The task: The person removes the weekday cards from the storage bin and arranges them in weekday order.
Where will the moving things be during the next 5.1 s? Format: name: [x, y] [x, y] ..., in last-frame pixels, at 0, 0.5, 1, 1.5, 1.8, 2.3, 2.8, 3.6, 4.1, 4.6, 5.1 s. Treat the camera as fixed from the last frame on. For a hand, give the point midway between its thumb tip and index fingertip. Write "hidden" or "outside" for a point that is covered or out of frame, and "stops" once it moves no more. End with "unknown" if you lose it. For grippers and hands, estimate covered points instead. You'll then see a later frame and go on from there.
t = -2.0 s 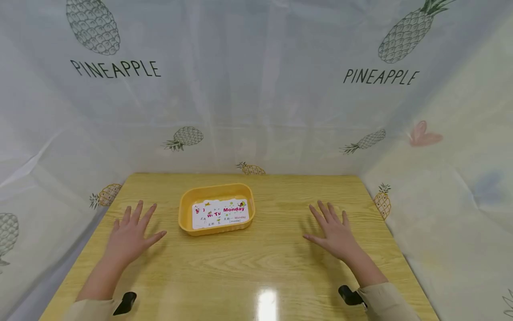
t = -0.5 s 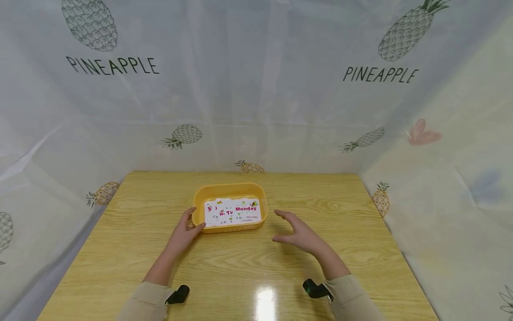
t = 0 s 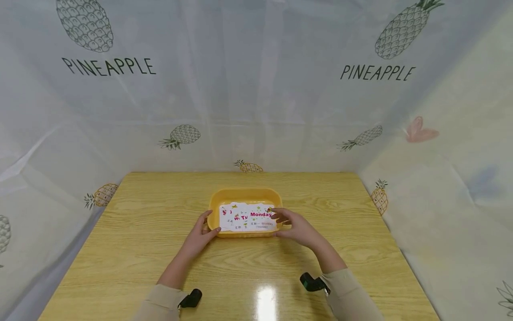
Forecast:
yellow plastic bin: [245, 213] [253, 218] [254, 218] [254, 218] [255, 218] [255, 218] [254, 218] [255, 219] [249, 219] [242, 217] [237, 215]
Monday card: [261, 217] [261, 217] [268, 222] [268, 222] [267, 224] [264, 225] [262, 224] [267, 224] [269, 218] [270, 215] [274, 213]
left hand: [215, 222] [222, 223] [221, 224] [222, 225] [222, 225] [223, 225] [222, 225] [222, 225] [217, 226] [210, 225] [204, 224]
right hand: [271, 224] [271, 220] [263, 218] [260, 220] [259, 220] [259, 216] [264, 218] [274, 217] [278, 212] [279, 206] [284, 204]

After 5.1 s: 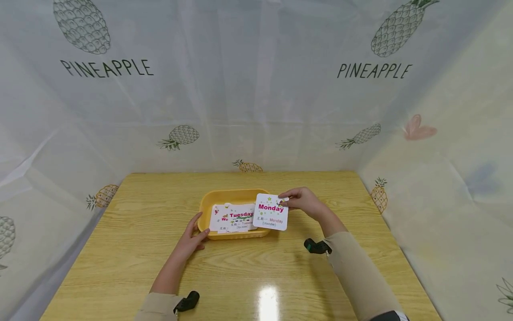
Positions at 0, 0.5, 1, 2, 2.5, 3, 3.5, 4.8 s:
Monday card: [271, 212] [281, 212] [286, 210] stops
right hand: [282, 203] [289, 205] [295, 206] [298, 206] [299, 207] [298, 207] [299, 208] [257, 205]

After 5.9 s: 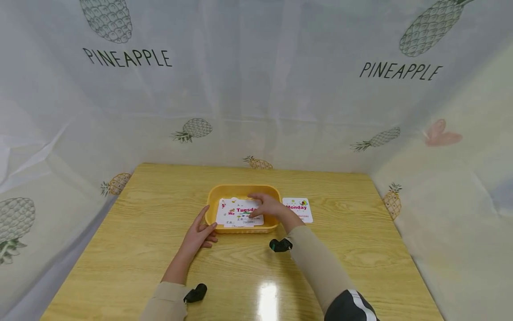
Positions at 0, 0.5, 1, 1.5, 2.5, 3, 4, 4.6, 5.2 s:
Tuesday card: [248, 213] [246, 214] [243, 216] [242, 214] [245, 207] [255, 199] [285, 196] [304, 201] [316, 205]
right hand: [248, 208] [248, 210] [248, 208] [249, 208] [253, 205] [263, 198] [295, 193] [316, 198] [331, 204]

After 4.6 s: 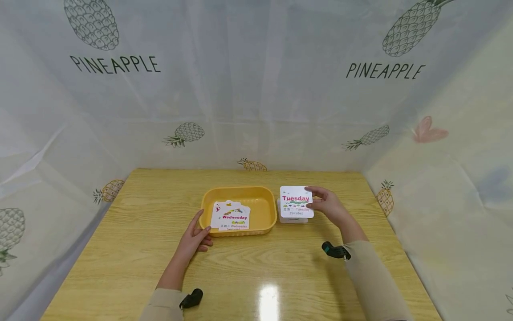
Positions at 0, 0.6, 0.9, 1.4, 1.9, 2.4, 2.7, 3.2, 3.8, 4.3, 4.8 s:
Tuesday card: [297, 202] [309, 205] [315, 208] [323, 209] stops
right hand: [308, 197] [323, 204] [326, 207] [332, 209] [332, 210] [331, 211] [331, 210] [330, 211] [330, 212] [332, 209] [316, 199]

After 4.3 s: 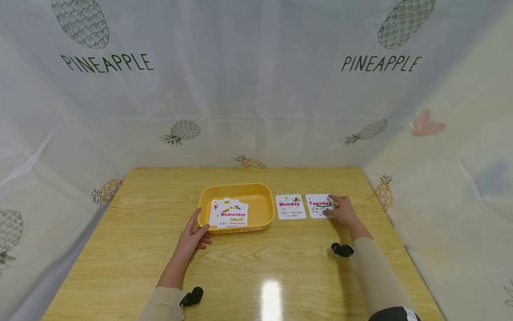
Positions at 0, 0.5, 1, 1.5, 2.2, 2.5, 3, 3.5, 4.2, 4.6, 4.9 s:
right hand: [330, 205] [314, 196] [284, 196] [261, 200] [244, 206] [241, 213] [239, 216] [240, 212] [240, 210] [240, 208] [243, 202]

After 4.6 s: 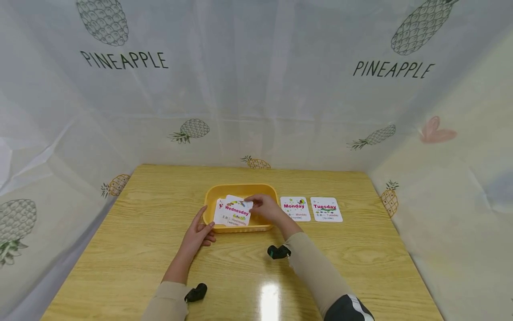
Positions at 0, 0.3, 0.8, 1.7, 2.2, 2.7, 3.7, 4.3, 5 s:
Wednesday card: [236, 212] [239, 209] [253, 200] [280, 206] [296, 210] [310, 211] [329, 218] [342, 213] [355, 213]
right hand: [247, 208] [250, 202] [267, 191] [298, 199] [315, 206] [328, 210] [347, 222] [361, 221] [374, 221]

